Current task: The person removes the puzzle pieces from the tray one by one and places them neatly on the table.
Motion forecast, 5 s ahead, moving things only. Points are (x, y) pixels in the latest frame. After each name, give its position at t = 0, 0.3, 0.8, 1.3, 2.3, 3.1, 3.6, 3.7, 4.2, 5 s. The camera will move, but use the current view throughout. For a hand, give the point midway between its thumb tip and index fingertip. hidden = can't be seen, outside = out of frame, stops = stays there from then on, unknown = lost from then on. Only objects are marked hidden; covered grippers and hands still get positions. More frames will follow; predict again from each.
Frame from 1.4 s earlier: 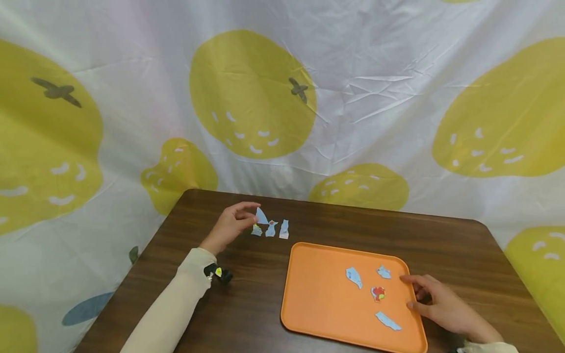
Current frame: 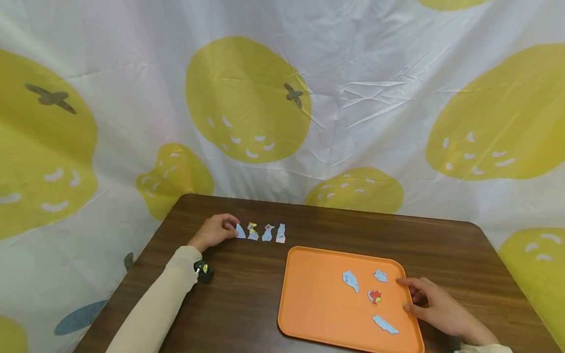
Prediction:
left hand: (244, 225) (243, 225) (244, 224) (251, 215) (300, 223) (337, 244) (349, 265) (351, 266) (351, 269) (348, 275)

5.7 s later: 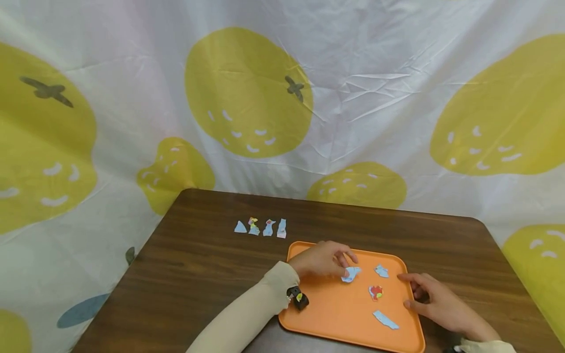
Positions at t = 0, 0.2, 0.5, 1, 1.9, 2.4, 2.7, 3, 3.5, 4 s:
light blue teardrop-shaped puzzle piece: (350, 275) (350, 265) (346, 254) (330, 245) (285, 233) (253, 226) (237, 223) (229, 224) stops
left hand: (352, 265) (353, 257) (348, 246) (333, 237) (289, 226) (257, 218) (241, 217) (234, 218) stops

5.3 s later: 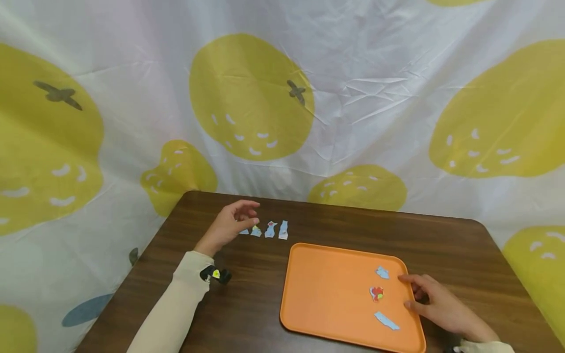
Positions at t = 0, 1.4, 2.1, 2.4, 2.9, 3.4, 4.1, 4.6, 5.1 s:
red and yellow puzzle piece: (377, 293) (377, 293) (377, 294) (377, 297) (375, 292) (377, 285) (362, 266) (343, 251) (316, 237)
left hand: (264, 211) (367, 269) (380, 284) (380, 284) (379, 284) (380, 280) (363, 260) (346, 245) (319, 235)

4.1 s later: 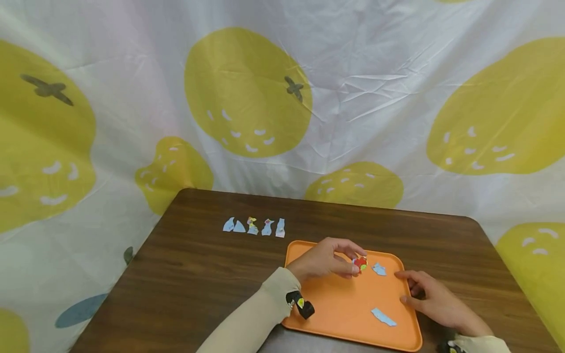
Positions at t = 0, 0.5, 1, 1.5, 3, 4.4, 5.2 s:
red and yellow puzzle piece: (359, 264) (341, 249) (313, 236) (279, 227) (209, 220) (219, 226) (218, 225)
left hand: (361, 258) (343, 244) (317, 233) (284, 223) (218, 216) (224, 218) (232, 209)

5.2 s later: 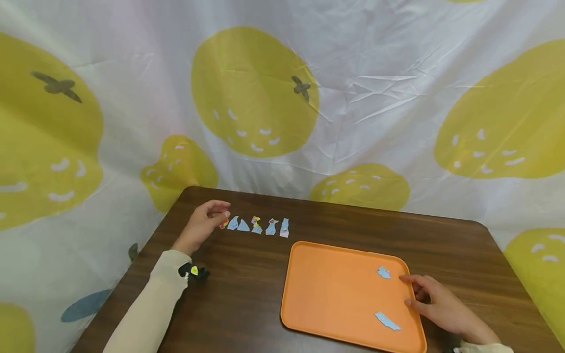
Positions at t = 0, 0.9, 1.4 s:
left hand: (236, 208) (289, 227) (332, 245)

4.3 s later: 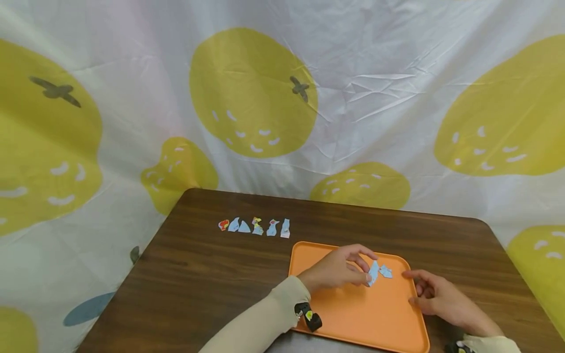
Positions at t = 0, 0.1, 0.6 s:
long light blue puzzle piece: (373, 274) (369, 272) (349, 262)
left hand: (371, 263) (368, 262) (349, 253)

